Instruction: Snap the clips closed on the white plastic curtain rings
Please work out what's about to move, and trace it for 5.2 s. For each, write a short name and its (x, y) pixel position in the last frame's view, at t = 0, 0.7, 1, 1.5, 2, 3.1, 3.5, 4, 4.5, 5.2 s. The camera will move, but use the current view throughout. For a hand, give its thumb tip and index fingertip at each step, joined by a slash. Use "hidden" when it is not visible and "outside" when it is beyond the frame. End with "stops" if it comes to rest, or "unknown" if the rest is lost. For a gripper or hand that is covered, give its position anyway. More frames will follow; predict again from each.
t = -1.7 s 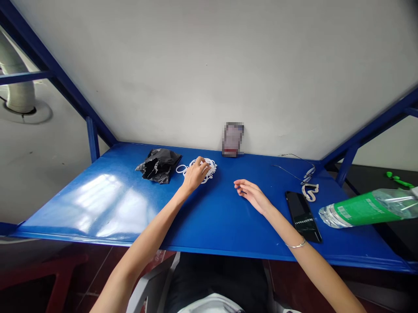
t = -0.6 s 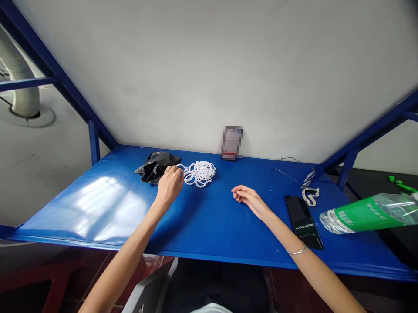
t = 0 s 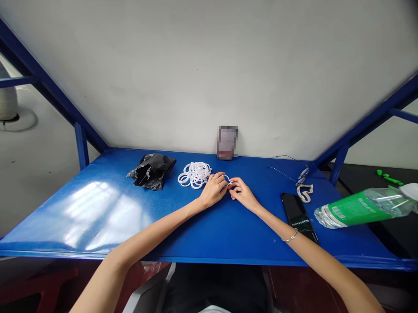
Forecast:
left hand: (227, 185)/(227, 189) (226, 185)/(227, 184) (225, 186)/(229, 176) (227, 187)/(229, 175) (228, 189)/(231, 178) stops
right hand: (228, 190)/(229, 182) (230, 182)/(227, 182) stops

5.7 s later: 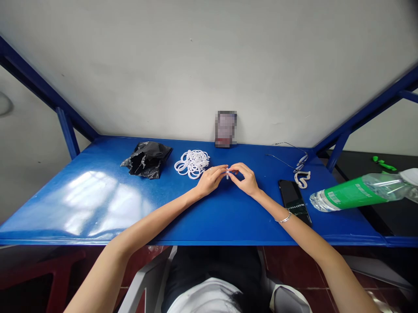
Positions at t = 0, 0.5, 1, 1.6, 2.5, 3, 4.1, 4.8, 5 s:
left hand: (225, 174)/(228, 171) (226, 175)/(228, 172) (225, 174)/(227, 174) (225, 175)/(227, 176) (230, 180)/(232, 167) (230, 179)/(231, 168) (231, 181)/(231, 168) (230, 178)/(229, 167) (230, 176)/(227, 166)

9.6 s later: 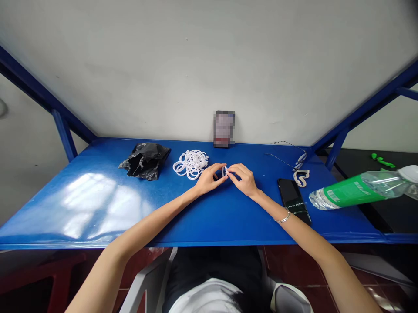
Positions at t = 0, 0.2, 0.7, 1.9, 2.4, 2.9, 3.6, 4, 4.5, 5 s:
left hand: (227, 176)/(228, 166) (227, 177)/(227, 167) (227, 178)/(227, 168) (224, 173)/(226, 172) (224, 174)/(225, 173) (224, 175)/(225, 175) (224, 176)/(224, 177) (225, 176)/(226, 173) (227, 178)/(229, 168) (227, 178)/(229, 168)

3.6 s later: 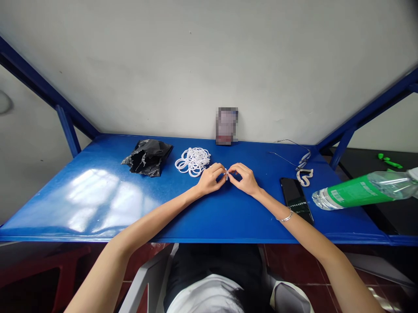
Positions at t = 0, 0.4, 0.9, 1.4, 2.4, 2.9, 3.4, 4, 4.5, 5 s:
left hand: (226, 174)/(227, 175) (227, 174)/(228, 171) (229, 176)/(231, 166) (229, 175)/(231, 166) (231, 177)/(231, 165) (229, 175)/(228, 164) (230, 175)/(226, 165) (231, 176)/(227, 167) (233, 178)/(228, 171) (233, 178)/(228, 171)

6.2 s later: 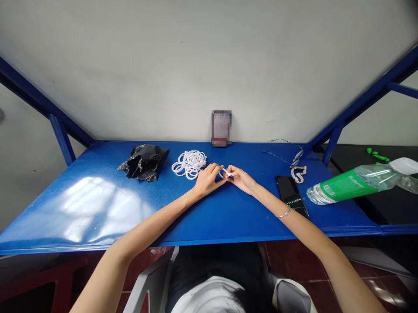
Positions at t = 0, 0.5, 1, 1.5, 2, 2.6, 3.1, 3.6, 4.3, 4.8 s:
white plastic curtain ring: (224, 174) (225, 173) (226, 172) (237, 162) (247, 157) (247, 157) (247, 157) (247, 157) (247, 157) (245, 160)
left hand: (227, 177)/(224, 168) (226, 177)/(224, 168) (225, 175)/(224, 169) (222, 175)/(226, 169) (222, 175)/(225, 171) (204, 162)/(207, 155) (199, 161)/(201, 152) (202, 159)/(203, 153) (209, 164)/(211, 159) (209, 165)/(211, 160)
right hand: (231, 174)/(231, 174) (230, 175)/(231, 175) (229, 174)/(230, 175) (237, 167)/(237, 168) (248, 161)/(246, 160) (247, 162)/(246, 161) (247, 163)/(246, 161) (247, 163)/(246, 161) (247, 162)/(245, 161) (242, 161)/(245, 164)

